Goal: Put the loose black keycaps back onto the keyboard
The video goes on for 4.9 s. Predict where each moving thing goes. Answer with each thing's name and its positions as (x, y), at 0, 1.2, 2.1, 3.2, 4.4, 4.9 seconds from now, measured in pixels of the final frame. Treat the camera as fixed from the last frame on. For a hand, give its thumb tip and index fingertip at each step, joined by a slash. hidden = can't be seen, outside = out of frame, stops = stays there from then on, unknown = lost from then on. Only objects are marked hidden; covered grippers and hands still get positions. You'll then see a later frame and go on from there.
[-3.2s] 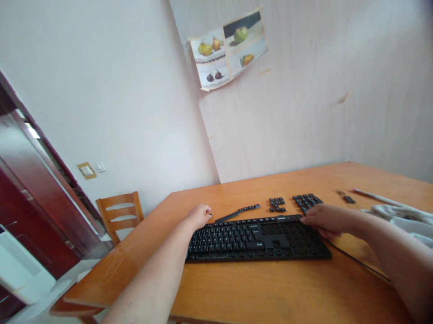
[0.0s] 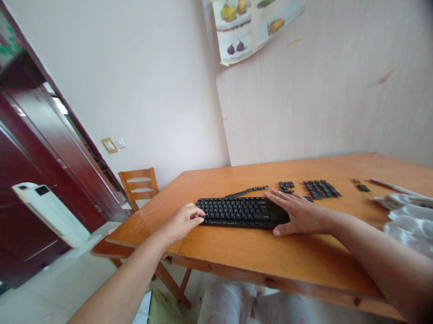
left hand: (203, 219)/(204, 218) (204, 226)/(209, 221) (200, 227)/(203, 220) (201, 227)/(206, 223) (233, 193)/(233, 192) (236, 195)/(235, 195)
right hand: (277, 234)/(266, 194) (277, 233)/(266, 195) (277, 233)/(267, 195) (276, 233)/(267, 196) (282, 188)/(281, 174) (283, 187)/(282, 172)

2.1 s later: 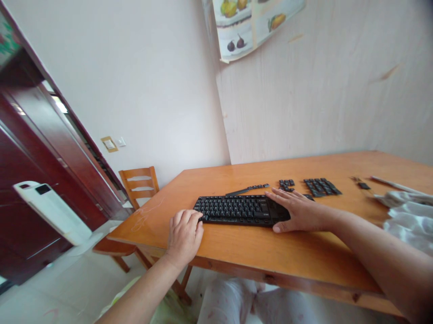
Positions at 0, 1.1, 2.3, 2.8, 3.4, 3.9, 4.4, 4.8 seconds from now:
long black spacebar keycap: (237, 193) (237, 193) (238, 190) (239, 191) (239, 191) (235, 186) (226, 206) (228, 214)
left hand: (200, 224)/(204, 218) (201, 224)/(206, 220) (233, 191)/(233, 190) (237, 193)/(236, 193) (236, 193)/(236, 194) (233, 188)/(232, 189) (223, 208)/(223, 207) (224, 217)/(224, 216)
right hand: (277, 230)/(267, 193) (276, 230)/(268, 194) (282, 186)/(281, 172) stops

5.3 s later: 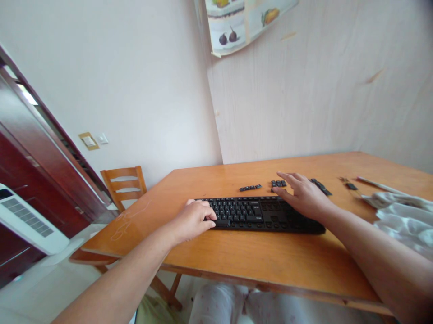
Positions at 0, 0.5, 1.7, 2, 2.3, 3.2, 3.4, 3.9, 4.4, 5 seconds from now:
left hand: (213, 224)/(215, 223) (213, 225)/(214, 224) (214, 224)/(215, 224) (213, 225)/(214, 224) (214, 224)/(215, 223) (212, 223)/(216, 219) (193, 208)/(200, 206) (188, 222)/(197, 218) (191, 224)/(200, 223) (191, 226)/(200, 223)
right hand: (276, 189)/(277, 174) (276, 190)/(277, 175) (273, 193)/(272, 180) (264, 202)/(258, 189) (250, 219)/(242, 212) (230, 225)/(231, 225) stops

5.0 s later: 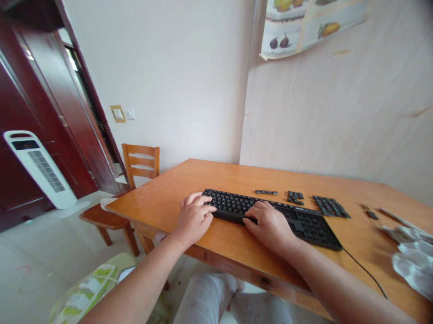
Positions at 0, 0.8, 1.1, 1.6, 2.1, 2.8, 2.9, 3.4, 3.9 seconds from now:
right hand: (247, 219)/(247, 219) (247, 219)/(247, 220) (246, 218)/(247, 222) (247, 217)/(246, 220) (247, 218)/(246, 223) (247, 222)/(248, 228) (247, 222)/(248, 228) (253, 212)/(248, 211) (255, 214)/(249, 212)

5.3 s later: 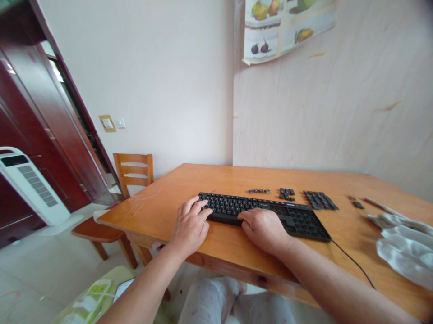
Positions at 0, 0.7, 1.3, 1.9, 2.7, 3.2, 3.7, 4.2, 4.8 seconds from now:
left hand: (203, 220)/(213, 213) (203, 220)/(212, 211) (203, 220)/(212, 215) (203, 221)/(212, 217) (204, 221)/(213, 216) (204, 221)/(213, 218) (204, 221)/(214, 215) (199, 216)/(206, 205) (190, 207)/(188, 200)
right hand: (247, 221)/(240, 222) (246, 220)/(239, 218) (246, 221)/(240, 222) (246, 222)/(239, 222) (246, 222)/(239, 222) (245, 223)/(239, 224) (245, 223)/(238, 223) (250, 213)/(242, 211) (285, 188)/(280, 179)

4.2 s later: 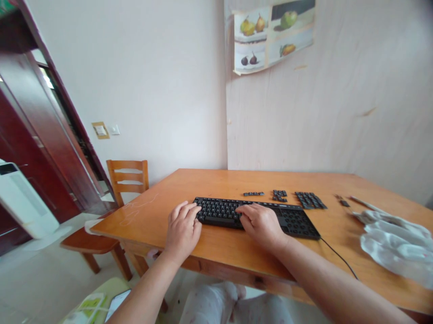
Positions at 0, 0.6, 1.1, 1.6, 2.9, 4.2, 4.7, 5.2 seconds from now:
small black keycap: (245, 194) (245, 194) (245, 194) (245, 194) (245, 194) (242, 191) (236, 212) (234, 217)
left hand: (195, 221)/(202, 209) (187, 212)/(185, 205) (189, 209)/(184, 205) (190, 208)/(183, 203) (215, 173)/(215, 175) (225, 195)/(224, 202) stops
right hand: (245, 216)/(237, 214) (276, 190)/(271, 182) (318, 219)/(321, 233) (313, 221)/(315, 234) (290, 199)/(289, 204) (246, 193)/(246, 192) (241, 217)/(241, 216) (240, 223)/(240, 223)

